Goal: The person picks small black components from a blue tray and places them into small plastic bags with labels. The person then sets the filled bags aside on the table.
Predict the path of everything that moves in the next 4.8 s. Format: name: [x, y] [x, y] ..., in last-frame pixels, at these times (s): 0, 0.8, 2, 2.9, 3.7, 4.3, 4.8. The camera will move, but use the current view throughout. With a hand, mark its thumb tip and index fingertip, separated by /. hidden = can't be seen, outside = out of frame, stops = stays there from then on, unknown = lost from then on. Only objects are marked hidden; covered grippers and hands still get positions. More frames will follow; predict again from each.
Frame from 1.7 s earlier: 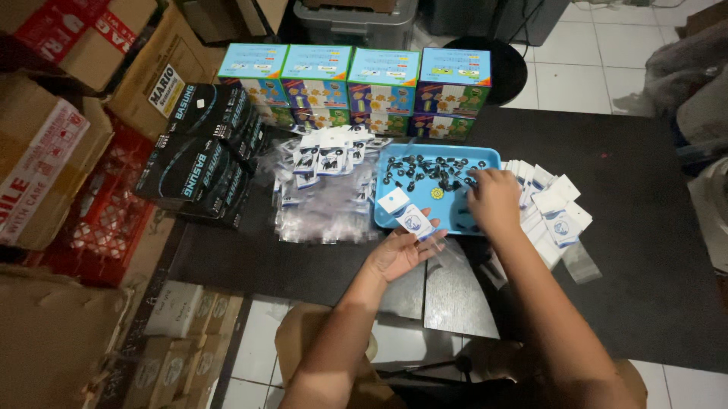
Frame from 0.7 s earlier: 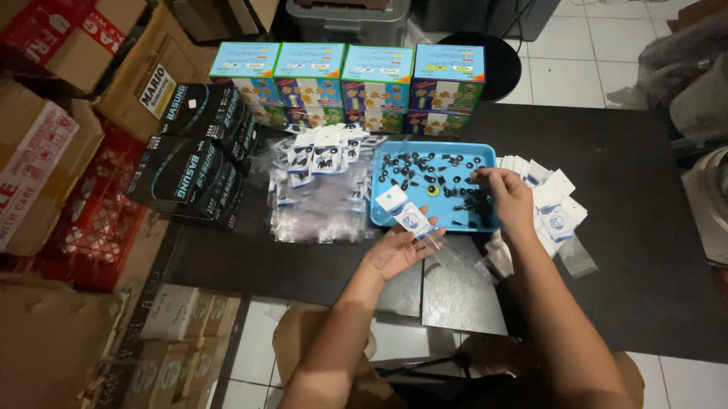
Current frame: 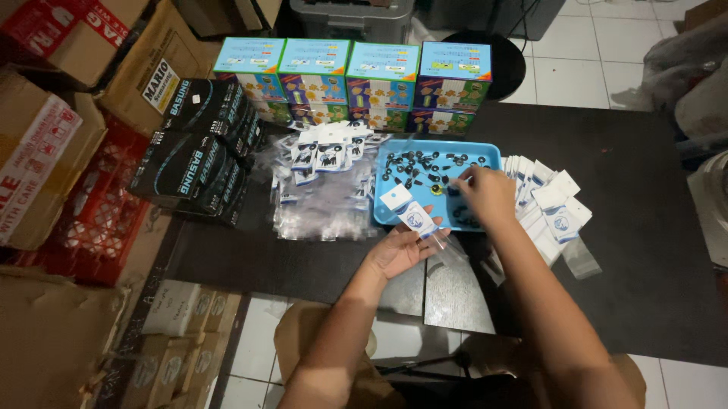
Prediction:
small black components: hidden hidden [459, 183] [448, 239] [419, 223] [415, 217] [415, 218]
right hand: [454, 181]/[464, 182] [471, 191]/[469, 183] [452, 185]/[459, 181] [462, 247]/[470, 243] [444, 261]/[429, 227] [464, 196]/[475, 193] [466, 185]/[473, 184]

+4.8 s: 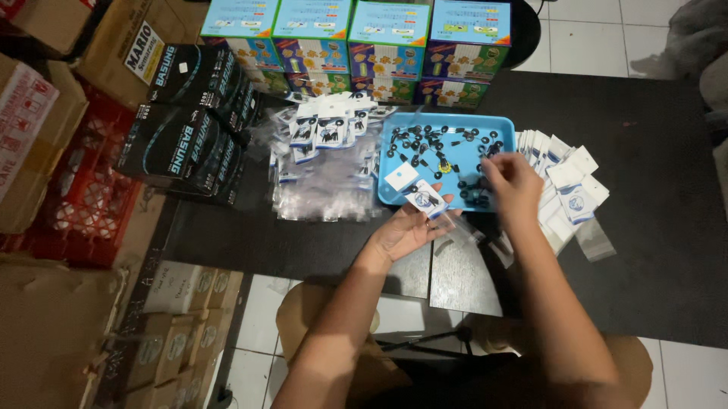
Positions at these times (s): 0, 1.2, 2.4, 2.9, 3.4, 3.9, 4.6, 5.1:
small clear plastic bag with blue-white label: [425, 199] [425, 202] [428, 202] [428, 203] [428, 204] [429, 201] [436, 208] [364, 145]
small black components: [482, 166] [450, 226] [428, 205] [431, 205] hidden hidden hidden hidden
left hand: [426, 215]/[440, 185] [426, 219]/[439, 187] [427, 223]/[448, 193] [427, 223]/[446, 194] [429, 222]/[449, 195] [434, 221]/[447, 200] [439, 204]/[432, 213] [380, 159]/[343, 113]
right hand: [477, 163]/[485, 162] [464, 240]/[468, 235] [448, 255]/[434, 218] [445, 260]/[431, 223] [443, 256]/[433, 216] [444, 250]/[434, 212] [465, 257]/[448, 243] [474, 256]/[463, 247]

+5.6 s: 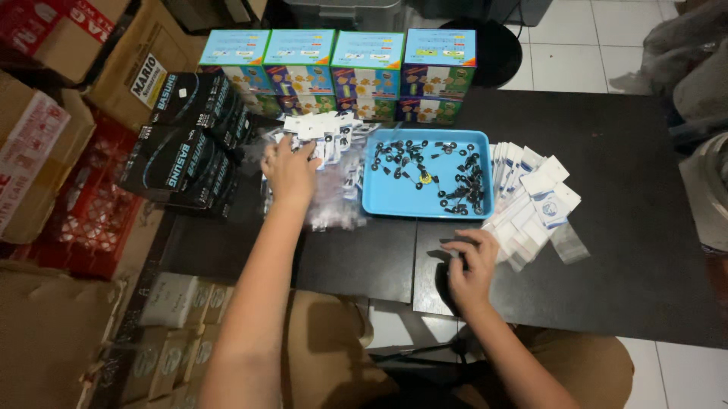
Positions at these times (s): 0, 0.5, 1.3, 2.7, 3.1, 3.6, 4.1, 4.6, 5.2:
small clear plastic bag with blue-white label: [551, 210] [549, 211] [550, 209] [399, 222] [398, 221] [398, 221] [404, 219] stops
left hand: [318, 160]/[311, 147] [388, 195]/[396, 178] [437, 233]/[443, 220] [397, 214]/[410, 206] [395, 213]/[407, 203] [395, 213]/[406, 203] [413, 234]/[407, 200] [415, 233]/[413, 205] [408, 224]/[414, 204]
right hand: [459, 256]/[446, 248] [533, 218]/[568, 212] [554, 208]/[562, 220] [430, 248]/[429, 247] [426, 242]/[423, 246] [413, 242]/[414, 235] [432, 231]/[421, 234] [414, 256]/[410, 221] [403, 262]/[405, 223]

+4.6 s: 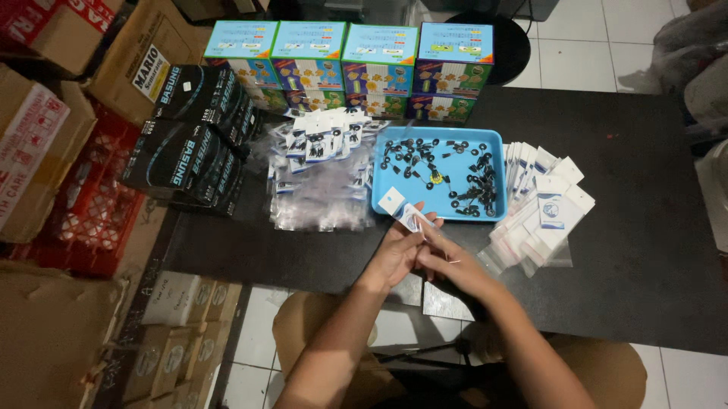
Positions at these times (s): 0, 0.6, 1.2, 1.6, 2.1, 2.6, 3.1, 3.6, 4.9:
small black components: hidden hidden hidden hidden hidden [417, 174] [486, 204] [437, 235] [418, 223]
left hand: [425, 234]/[423, 205] [417, 226]/[423, 205] [415, 224]/[422, 208] [417, 224]/[424, 207] [407, 222]/[417, 205] [404, 218]/[416, 204] [395, 214]/[413, 203] [402, 221]/[420, 204] [409, 224]/[423, 203]
right hand: [424, 259]/[420, 222] [413, 264]/[415, 224] [423, 271]/[415, 226] [428, 271]/[417, 223] [479, 265]/[461, 246] [418, 175]/[429, 162] [495, 207]/[500, 196] [451, 239]/[458, 233] [438, 238]/[444, 228]

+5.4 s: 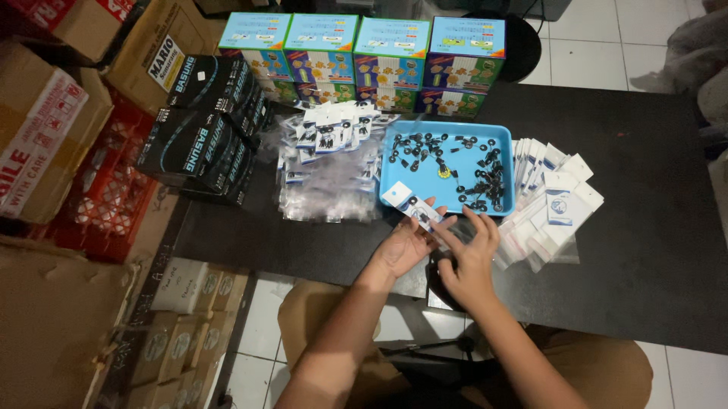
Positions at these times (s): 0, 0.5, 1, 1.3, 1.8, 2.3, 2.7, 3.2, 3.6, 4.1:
small black components: hidden hidden hidden [427, 164] [461, 170] [452, 242] [442, 233] [427, 216] [424, 214] hidden
left hand: [415, 217]/[432, 198] [412, 214]/[430, 197] [412, 215]/[433, 197] [413, 214]/[433, 198] [413, 215]/[432, 197] [411, 216]/[430, 197] [418, 222]/[435, 199] [417, 220]/[439, 201] [418, 222]/[441, 203] [408, 201]/[439, 193]
right hand: [444, 255]/[432, 224] [508, 214]/[500, 200] [411, 168]/[428, 156] [423, 170]/[432, 165] [460, 168]/[461, 164] [473, 255]/[476, 247] [448, 238]/[455, 230] [446, 261]/[433, 230] [446, 262]/[429, 227] [443, 252]/[425, 224]

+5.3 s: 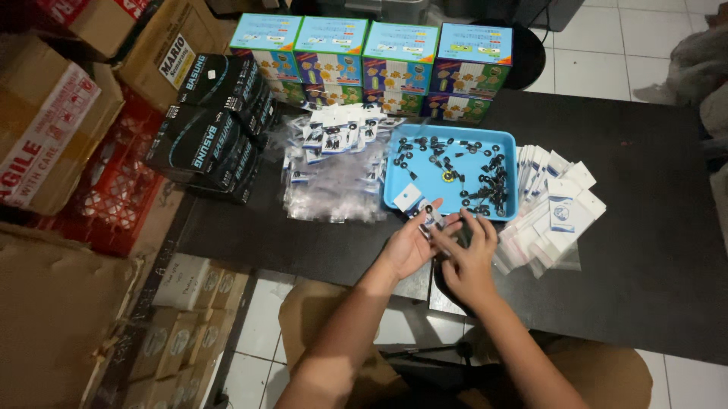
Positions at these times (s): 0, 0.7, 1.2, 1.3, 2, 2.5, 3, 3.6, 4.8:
small clear plastic bag with blue-white label: [427, 218] [433, 224] [413, 193] [388, 162] [302, 142] hidden hidden hidden hidden
small clear plastic bag with blue-white label: [561, 214] [561, 214] [561, 214] [561, 214] [561, 214] [561, 214] [556, 215] [468, 229] [422, 223]
left hand: [425, 212]/[440, 200] [438, 215]/[450, 206] [429, 212]/[413, 192] [412, 187]/[376, 139] [337, 160]/[338, 139] [445, 222]/[454, 216] [445, 234]/[452, 226] [455, 235]/[454, 232] [432, 221]/[423, 212]
right hand: [451, 256]/[431, 230] [452, 253]/[439, 226] [488, 248]/[490, 245] [484, 247]/[485, 243] [477, 246]/[474, 239] [496, 243]/[496, 234] [542, 225]/[576, 218] [478, 241]/[483, 228] [451, 247]/[458, 243]

